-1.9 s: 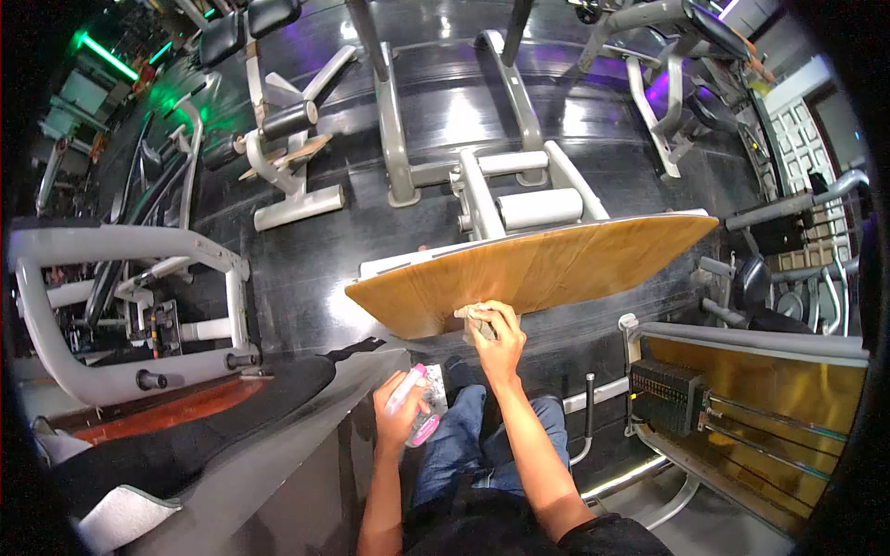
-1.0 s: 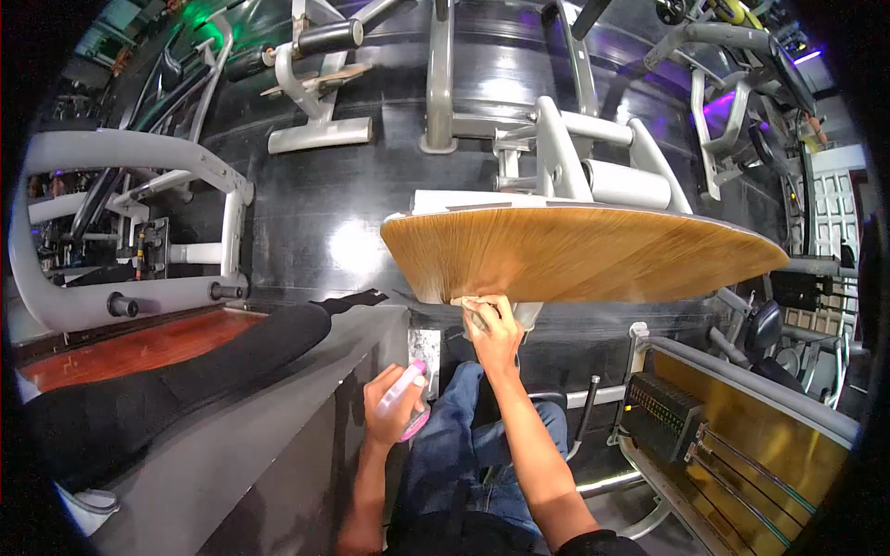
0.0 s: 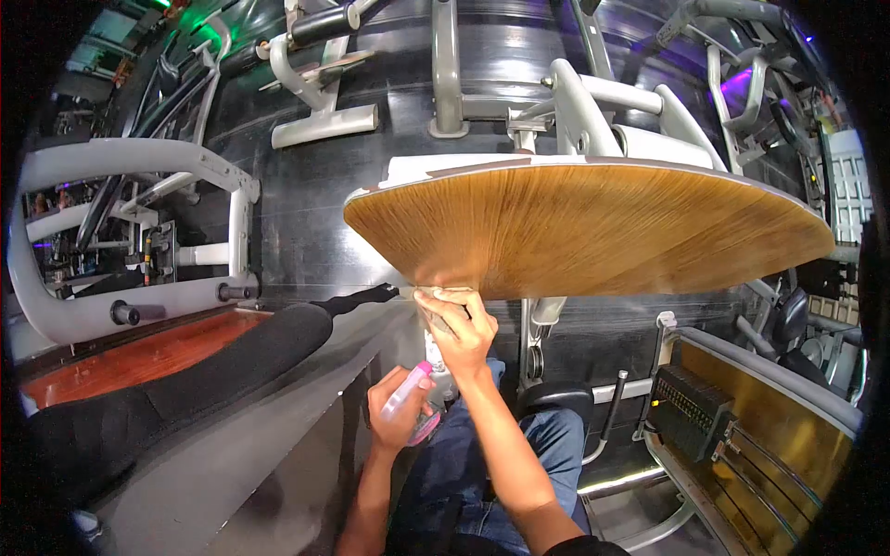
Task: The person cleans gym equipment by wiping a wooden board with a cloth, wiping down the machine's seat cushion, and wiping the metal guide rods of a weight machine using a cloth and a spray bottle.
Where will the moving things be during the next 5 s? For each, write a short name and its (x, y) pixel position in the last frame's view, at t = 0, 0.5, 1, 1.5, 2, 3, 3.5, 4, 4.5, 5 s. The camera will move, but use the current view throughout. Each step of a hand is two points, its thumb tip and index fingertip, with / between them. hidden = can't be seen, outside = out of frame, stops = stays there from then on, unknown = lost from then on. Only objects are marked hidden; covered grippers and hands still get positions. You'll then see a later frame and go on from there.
clear spray bottle with pink nozzle: (416, 403) (410, 401) (411, 389) (425, 390) (420, 392) (501, 373) (581, 330) (610, 314) (685, 311) (693, 303)
beige-grey cleaning cloth: (432, 306) (484, 310) (488, 308) (458, 311) (533, 308) (544, 304) (654, 296) (663, 299) (632, 301) (662, 299)
left hand: (426, 375)/(430, 384) (414, 371)/(422, 379) (418, 360)/(423, 368) (441, 369)/(439, 377) (439, 372)/(436, 381) (521, 365)/(516, 369) (604, 316)/(586, 322) (629, 311)/(612, 313) (701, 325)/(682, 321) (707, 314)/(687, 309)
right hand: (426, 304)/(422, 292) (482, 304)/(489, 293) (485, 313)/(483, 305) (496, 300)/(497, 304) (577, 301)/(578, 298) (554, 298)/(565, 297) (669, 288)/(674, 291) (682, 288)/(683, 291) (651, 289)/(654, 292) (672, 289)/(679, 291)

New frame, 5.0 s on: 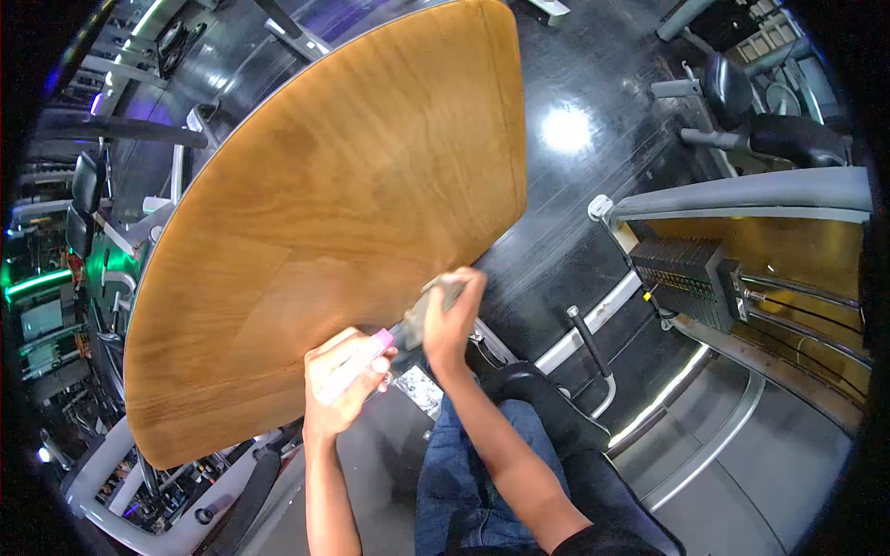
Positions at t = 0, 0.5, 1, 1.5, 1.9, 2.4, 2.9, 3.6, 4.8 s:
clear spray bottle with pink nozzle: (359, 363) (372, 365) (372, 359) (372, 364) (372, 364) (363, 410) (323, 514) outside (786, 487)
beige-grey cleaning cloth: (428, 309) (505, 237) (517, 217) (457, 294) (488, 349) (526, 400) (583, 475) (646, 550) (709, 552)
left hand: (389, 358)/(390, 350) (378, 354)/(376, 351) (377, 352)/(377, 345) (364, 351)/(367, 341) (382, 334)/(385, 337) (378, 360)/(393, 357) (370, 516)/(396, 504) outside (785, 499)/(779, 494)
right hand: (440, 282)/(451, 275) (521, 216)/(528, 212) (530, 201)/(539, 193) (457, 278)/(466, 269) (503, 326)/(502, 303) (532, 395)/(546, 350) (642, 468)/(656, 409) (683, 547)/(721, 506) (717, 550)/(723, 549)

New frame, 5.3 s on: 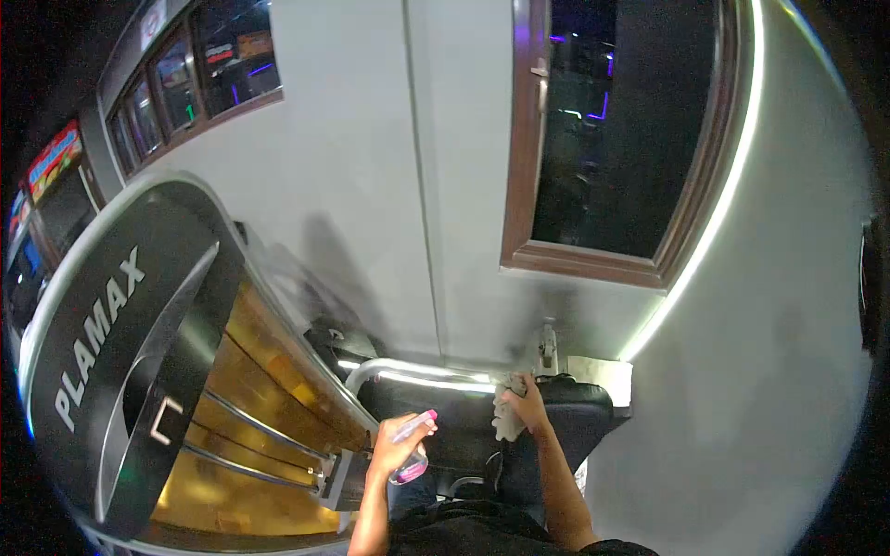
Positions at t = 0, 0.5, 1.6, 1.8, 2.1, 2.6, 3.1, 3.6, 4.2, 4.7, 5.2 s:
clear spray bottle with pink nozzle: (410, 449) (433, 407) (487, 342) (496, 358) (509, 375) (495, 384) (536, 359) (576, 358) (576, 365) stops
beige-grey cleaning cloth: (509, 407) (512, 405) (544, 403) (540, 403) (540, 403) (545, 409) (545, 410) (551, 427) (546, 426) (547, 423) (555, 423)
left hand: (430, 419)/(433, 423) (459, 386)/(462, 388) (514, 342)/(517, 346) (525, 359)/(526, 365) (539, 370)/(547, 371) (530, 377)/(533, 380) (572, 363)/(570, 365) (606, 386)/(594, 395) (589, 389)/(574, 391) stops
right hand: (506, 393)/(511, 372) (516, 389)/(521, 370) (555, 392)/(566, 382) (554, 391)/(564, 383) (556, 394)/(566, 386) (558, 397)/(566, 385) (558, 399)/(565, 387) (572, 432)/(581, 433) (564, 435)/(569, 448) (563, 432)/(573, 447) (569, 433)/(568, 428)

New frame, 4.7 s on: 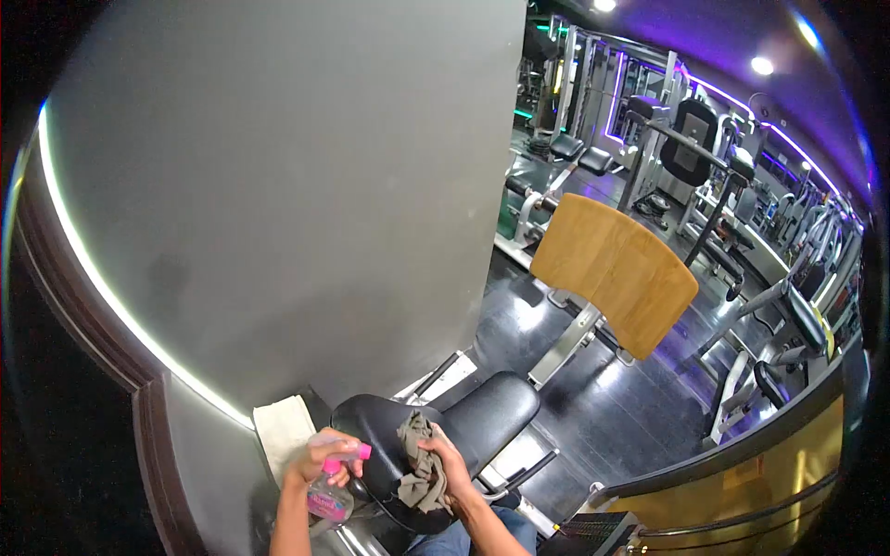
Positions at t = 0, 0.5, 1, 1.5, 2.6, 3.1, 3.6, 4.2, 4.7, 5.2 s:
clear spray bottle with pink nozzle: (332, 484) (330, 482) (332, 485) (291, 448) (293, 476) (290, 496) (290, 499) (305, 505) (313, 517) (316, 533)
beige-grey cleaning cloth: (421, 464) (419, 455) (418, 454) (422, 444) (340, 392) (337, 399) (338, 431) (345, 421) (340, 432) (377, 474)
left hand: (352, 439)/(360, 460) (351, 429)/(358, 450) (344, 434)/(354, 456) (323, 400)/(326, 421) (303, 439)/(313, 456) (301, 461)/(313, 474) (295, 463)/(311, 474) (304, 468)/(320, 480) (316, 481)/(330, 496) (300, 494)/(319, 503)
right hand: (424, 438)/(421, 417) (424, 429)/(416, 435) (424, 431)/(419, 430) (411, 421)/(405, 401) (343, 394)/(345, 387) (339, 393)/(338, 386) (352, 438)/(341, 433) (351, 423)/(342, 412) (355, 439)/(338, 424) (364, 489)/(363, 484)

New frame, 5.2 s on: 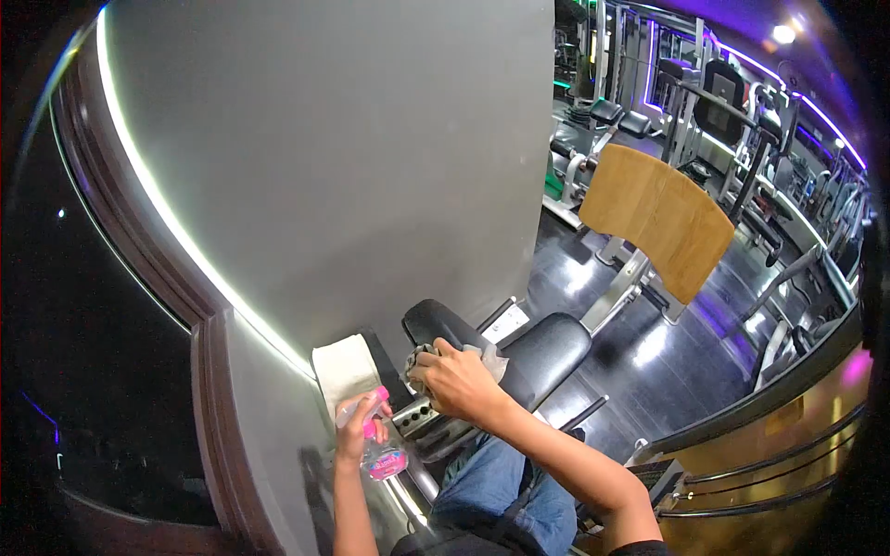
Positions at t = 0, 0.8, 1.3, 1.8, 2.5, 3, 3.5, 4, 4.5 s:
clear spray bottle with pink nozzle: (378, 438) (366, 462) (392, 448) (410, 427) (433, 416) (441, 413) (445, 411) (446, 415) (476, 432)
beige-grey cleaning cloth: (448, 367) (441, 371) (435, 333) (486, 398) (493, 418) (486, 408) (516, 438) (501, 430) (519, 434)
left hand: (368, 391)/(385, 405) (349, 413)/(369, 426) (379, 396)/(402, 413) (404, 367)/(428, 392) (465, 353)/(464, 379) (472, 349)/(475, 375) (469, 348)/(475, 373) (468, 349)/(475, 369) (502, 380)/(504, 398)
right hand: (433, 384)/(433, 379) (441, 383)/(437, 377) (452, 337)/(431, 325) (496, 421)/(479, 401) (491, 433)/(484, 413) (480, 426)/(471, 398) (502, 441)/(511, 427) (494, 438)/(498, 420) (520, 418)/(524, 414)

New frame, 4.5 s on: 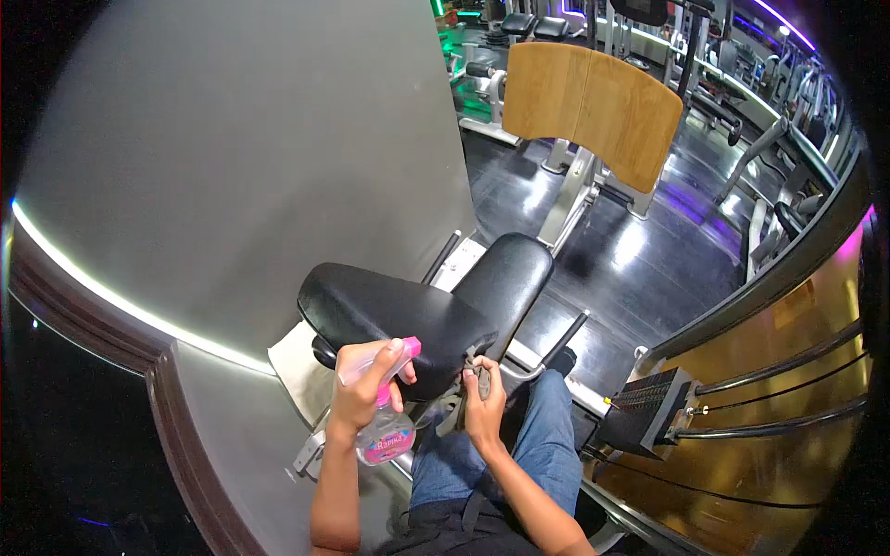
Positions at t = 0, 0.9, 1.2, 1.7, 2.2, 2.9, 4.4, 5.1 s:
clear spray bottle with pink nozzle: (384, 410) (370, 407) (310, 299) (389, 227) (374, 253) (345, 237) (343, 246) (295, 233)
beige-grey cleaning cloth: (470, 389) (439, 368) (471, 341) (471, 332) (471, 336) (452, 326) (385, 307) (379, 274)
left hand: (394, 341)/(414, 360) (390, 330)/(405, 366) (373, 237)/(365, 286) (440, 260)/(411, 266) (428, 295)/(395, 300) (375, 233)/(367, 239) (374, 247)/(365, 254) (291, 214)/(310, 222)
right hand: (465, 371)/(470, 364) (425, 368)/(420, 351) (460, 337)/(458, 332) (459, 337)/(447, 334) (461, 338)/(454, 332) (444, 331)/(441, 320) (379, 316)/(361, 299) (375, 281)/(365, 270)

